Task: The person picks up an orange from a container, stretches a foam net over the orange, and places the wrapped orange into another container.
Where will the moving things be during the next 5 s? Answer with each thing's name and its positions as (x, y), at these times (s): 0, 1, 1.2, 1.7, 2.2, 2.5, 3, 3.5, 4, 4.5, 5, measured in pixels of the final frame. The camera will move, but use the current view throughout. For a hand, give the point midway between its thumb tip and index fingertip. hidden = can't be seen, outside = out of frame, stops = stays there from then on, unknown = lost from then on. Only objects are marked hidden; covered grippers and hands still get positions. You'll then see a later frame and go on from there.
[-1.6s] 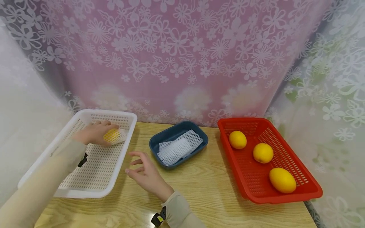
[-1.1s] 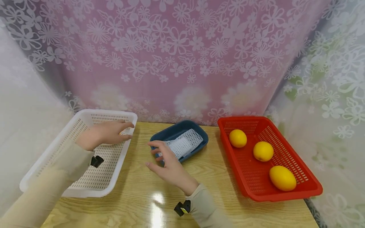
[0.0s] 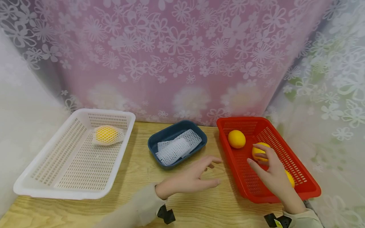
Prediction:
orange: (289, 179) (274, 177) (271, 178) (267, 182) (267, 175) (264, 167) (247, 154) (214, 155) (186, 171) (178, 181) (177, 183)
left hand: (226, 170) (267, 166) (267, 165) (265, 169) unknown
right hand: (254, 153) (274, 169) (270, 171) (259, 171) (263, 168) (262, 164) (248, 153) (217, 152) (189, 168) (180, 177) (180, 181)

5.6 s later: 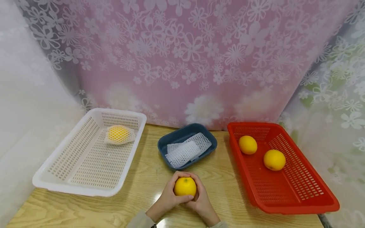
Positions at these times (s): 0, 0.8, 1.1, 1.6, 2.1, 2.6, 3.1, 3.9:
white foam net: (183, 154) (183, 154) (183, 154) (183, 154) (182, 154) (182, 152) (188, 148) (194, 172)
left hand: (195, 185) (195, 188) (195, 188) (198, 192) (195, 186) (195, 185) stops
right hand: (187, 186) (199, 180) (208, 168) (199, 140) (192, 145) (193, 140) (202, 135) (210, 146)

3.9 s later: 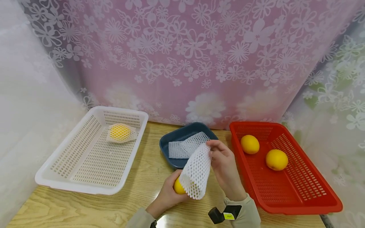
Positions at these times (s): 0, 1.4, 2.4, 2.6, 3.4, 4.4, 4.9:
white foam net: (196, 172) (180, 198) (179, 196) (184, 194) (185, 183) (185, 189) (186, 191)
left hand: (195, 183) (184, 175) (176, 177) (186, 179) (182, 170) (183, 177) (183, 175)
right hand: (212, 146) (189, 173) (195, 172) (199, 166) (198, 167) (198, 172) (201, 171)

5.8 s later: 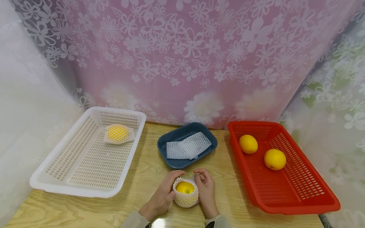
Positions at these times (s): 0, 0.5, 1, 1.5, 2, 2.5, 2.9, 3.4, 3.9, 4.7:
orange: (185, 191) (186, 191) (187, 190) (179, 186) (178, 184) (179, 183) (176, 181) stops
white foam net: (186, 193) (186, 193) (187, 192) (180, 187) (180, 185) (180, 185) (178, 182) stops
left hand: (185, 181) (194, 190) (193, 191) (187, 185) (185, 183) (187, 182) (185, 180) (184, 179) (185, 180) (184, 177)
right hand: (199, 172) (198, 172) (198, 174) (193, 173) (191, 173) stops

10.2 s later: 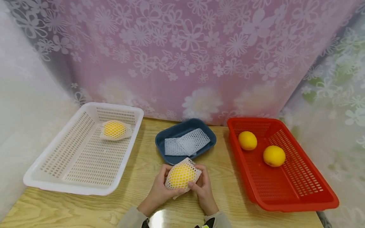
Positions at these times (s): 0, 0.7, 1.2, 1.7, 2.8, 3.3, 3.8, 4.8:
orange: (182, 177) (181, 177) (183, 178) (180, 178) (179, 180) (175, 181) (151, 172) (107, 146)
white foam net: (182, 177) (183, 176) (184, 178) (182, 177) (181, 179) (177, 180) (154, 170) (110, 146)
left hand: (185, 178) (185, 176) (185, 177) (185, 176) (186, 178) (182, 181) (158, 171) (115, 146)
right hand: (194, 173) (195, 169) (193, 171) (192, 171) (196, 174) (193, 175) (186, 177) (151, 166)

